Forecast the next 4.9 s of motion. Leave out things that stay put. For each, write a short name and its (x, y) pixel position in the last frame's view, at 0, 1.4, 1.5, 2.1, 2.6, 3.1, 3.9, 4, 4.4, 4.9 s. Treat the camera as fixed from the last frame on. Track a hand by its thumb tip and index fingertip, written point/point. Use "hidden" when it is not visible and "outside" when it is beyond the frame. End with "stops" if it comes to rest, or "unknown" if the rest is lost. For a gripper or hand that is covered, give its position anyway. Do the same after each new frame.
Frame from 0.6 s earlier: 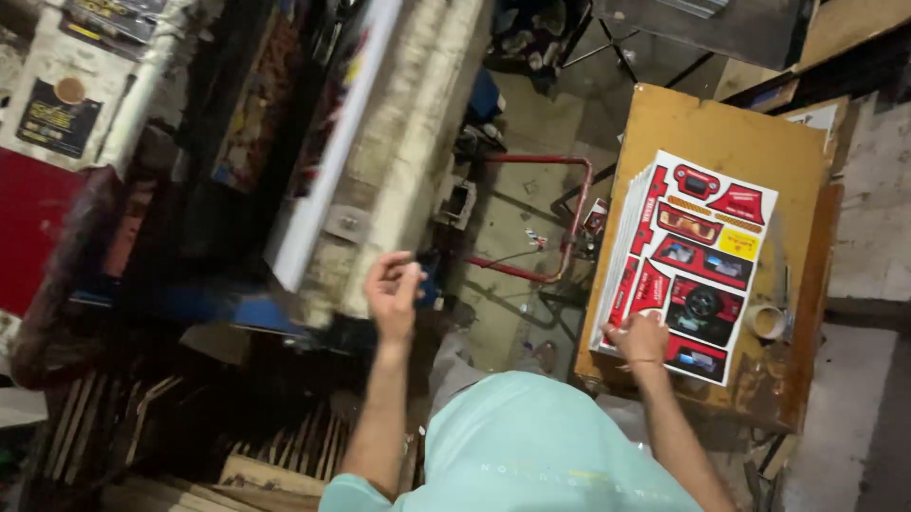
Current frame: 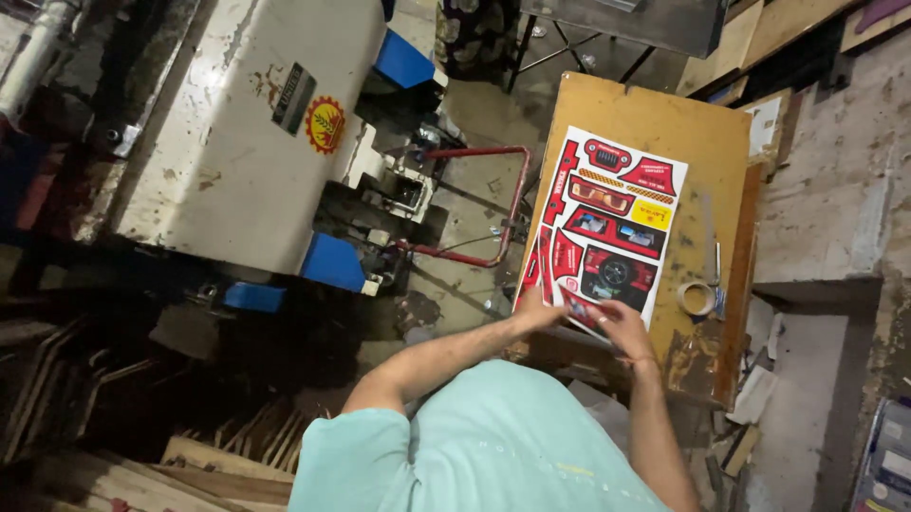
red toy-car sticker sheet: (609, 239) (274, 109) (247, 94) (247, 94) (247, 94) (247, 94) hidden hidden hidden hidden
red toy-car sticker sheet: hidden (566, 218) (566, 218) (617, 241) (607, 233) (467, 107) (377, 131) (363, 128) stops
left hand: (577, 314)/(570, 299) (321, 208)/(318, 211) (298, 212)/(293, 211) (496, 293)/(496, 282) (570, 291)/(552, 276) (397, 201)/(391, 185) (322, 206)/(319, 208) (308, 204)/(299, 204) (374, 231)/(372, 225) (576, 329)/(571, 310)
right hand: (590, 312)/(600, 305) (419, 204)/(419, 191) (421, 203)/(422, 194) (544, 304)/(558, 307) (625, 325)/(638, 315) (506, 232)/(508, 209) (427, 200)/(427, 187) (453, 204)/(455, 190) (537, 312)/(561, 316) (594, 307)/(590, 301)

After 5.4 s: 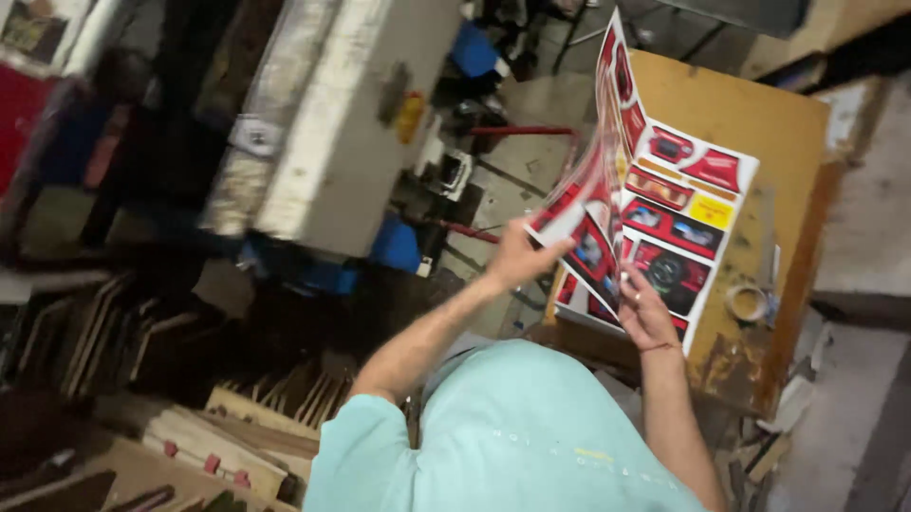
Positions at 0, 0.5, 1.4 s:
red toy-car sticker sheet: (605, 192) (417, 93) (278, 53)
left hand: (571, 241)/(571, 220) (380, 171)/(374, 171) (339, 190)/(328, 177)
right hand: (623, 284)/(618, 262) (478, 189)/(491, 173) (575, 284)/(591, 287)

